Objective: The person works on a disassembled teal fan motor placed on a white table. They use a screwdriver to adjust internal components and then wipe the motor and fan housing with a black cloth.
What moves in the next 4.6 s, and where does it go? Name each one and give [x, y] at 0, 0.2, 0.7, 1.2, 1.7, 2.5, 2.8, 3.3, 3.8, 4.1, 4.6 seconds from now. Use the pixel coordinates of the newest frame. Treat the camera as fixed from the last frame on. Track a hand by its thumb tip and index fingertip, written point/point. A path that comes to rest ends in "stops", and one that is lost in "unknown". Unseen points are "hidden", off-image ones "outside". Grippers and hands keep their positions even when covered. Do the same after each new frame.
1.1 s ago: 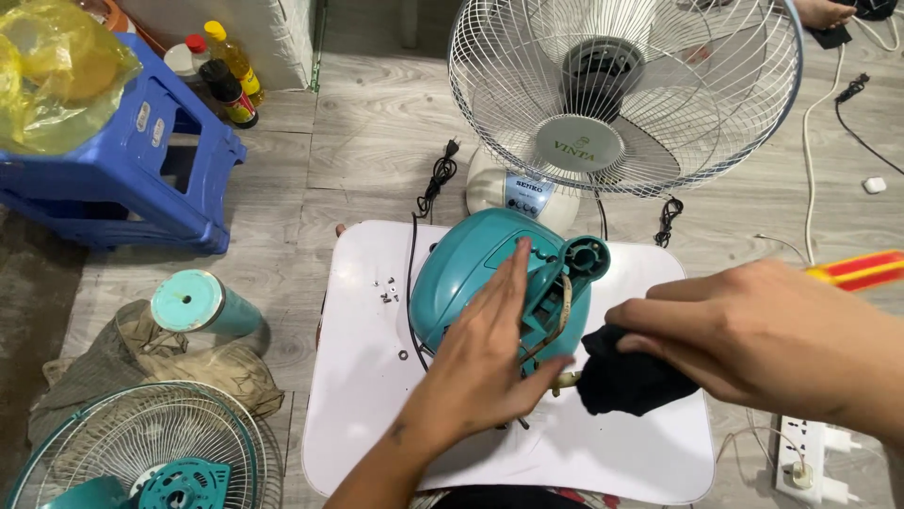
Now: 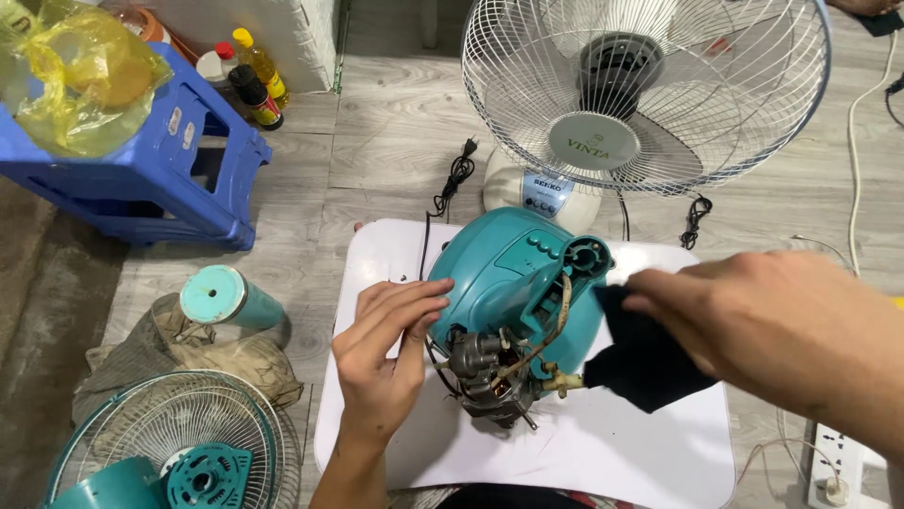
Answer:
black cloth: [643, 356] [625, 341] [590, 351] [580, 358] [569, 365] [638, 366] [638, 376] [661, 381] [622, 312] [615, 309] [622, 312]
red and yellow screwdriver: [898, 303] [885, 310] [837, 307] [820, 267] [821, 275] [823, 300] [800, 311] [827, 305] [785, 274] [758, 265] [738, 256]
teal fan base: [511, 280] [511, 280] [494, 269] [491, 265] [488, 267] [512, 280] [512, 280] [512, 280] [502, 272] stops
metal fan motor: [492, 376] [492, 376] [492, 376] [492, 376] [492, 376] [492, 376] [493, 377] [494, 379] [476, 346] [469, 337] [446, 299]
left hand: [445, 316]/[451, 304] [510, 339]/[496, 339] [533, 332]/[526, 298] [534, 325]/[524, 303] [536, 325]/[526, 303] [493, 332]/[507, 322] [615, 386]/[597, 341] [513, 367]/[505, 351] [551, 373]/[551, 376] [535, 368]/[539, 379] [505, 330]/[509, 333]
right hand: [642, 313]/[650, 298] [630, 315]/[679, 301] [633, 318]/[657, 309] [615, 304]/[632, 290] [614, 325]/[635, 310] [656, 341]/[645, 318] [646, 362]/[637, 357] [683, 425]/[624, 335] [652, 312]/[616, 252] [624, 320]/[584, 266] [624, 330]/[594, 276]

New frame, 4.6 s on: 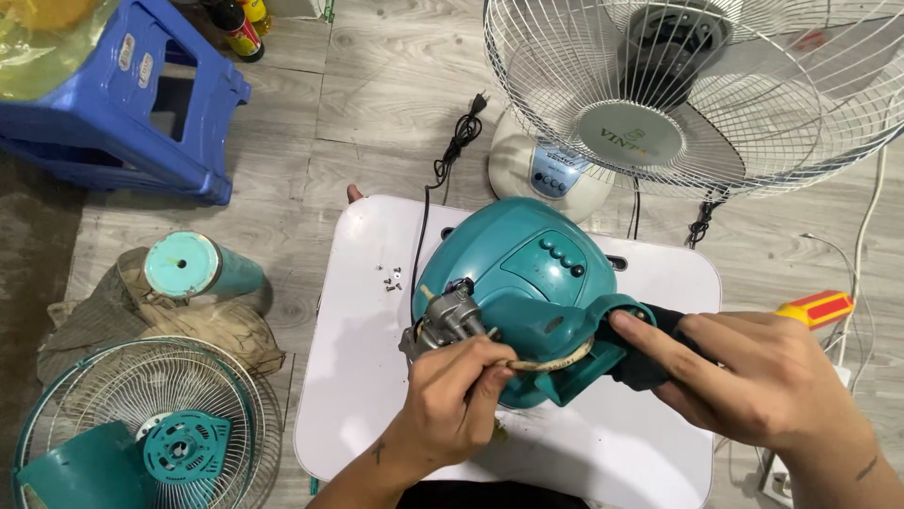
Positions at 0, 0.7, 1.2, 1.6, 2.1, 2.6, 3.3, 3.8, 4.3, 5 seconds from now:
black cloth: [650, 351] [668, 322] [620, 290] [597, 288] [589, 293] [592, 283] [643, 347] [622, 424] [587, 412] [632, 417]
red and yellow screwdriver: [808, 312] [882, 319] [894, 249] [838, 275] [878, 238] [804, 242] [901, 289] [772, 381] hidden hidden
teal fan base: [520, 290] [509, 282] [499, 280] [494, 278] [496, 278] [502, 275] [511, 294] [553, 366] stops
metal fan motor: [446, 328] [439, 322] [436, 320] [435, 318] [436, 318] [441, 317] [435, 326] [446, 347] stops
left hand: [514, 365]/[516, 367] [568, 414]/[562, 334] [571, 405]/[571, 333] [558, 380]/[567, 324] [563, 388]/[569, 326] [553, 377]/[563, 330] [596, 447]/[581, 386] [623, 508]/outside [433, 464]/[428, 471] [175, 364]/[166, 308]
right hand: [647, 369]/[623, 304] [700, 366]/[670, 324] [711, 377]/[653, 341] [642, 398]/[610, 360] [671, 356]/[639, 342] [633, 371]/[621, 365] [673, 412]/[651, 388] [647, 457]/[652, 445] [668, 438]/[668, 422] [722, 427]/[704, 417]

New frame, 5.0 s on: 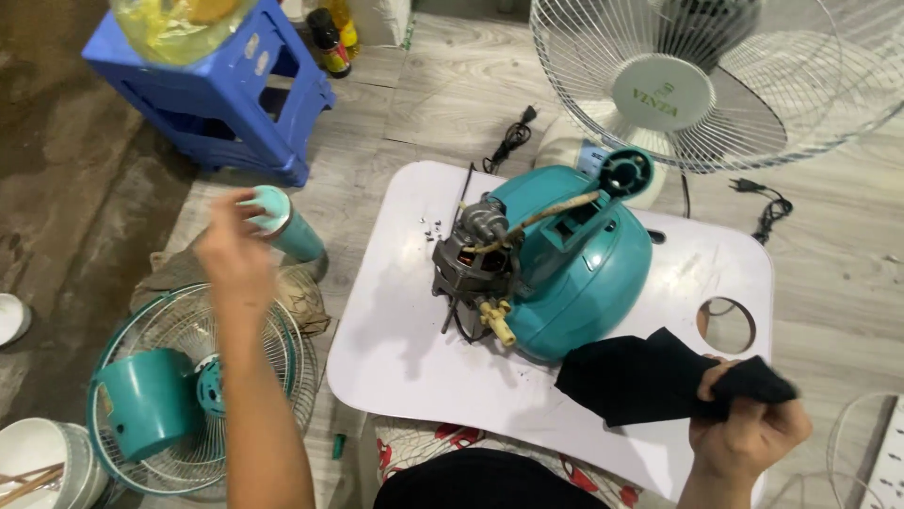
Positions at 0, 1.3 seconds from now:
teal fan base: [568, 262] [562, 240]
metal fan motor: [475, 257] [501, 327]
left hand: [252, 244]/[256, 191] [591, 252]/[579, 179]
right hand: [755, 387]/[737, 383] [696, 353]/[734, 334]

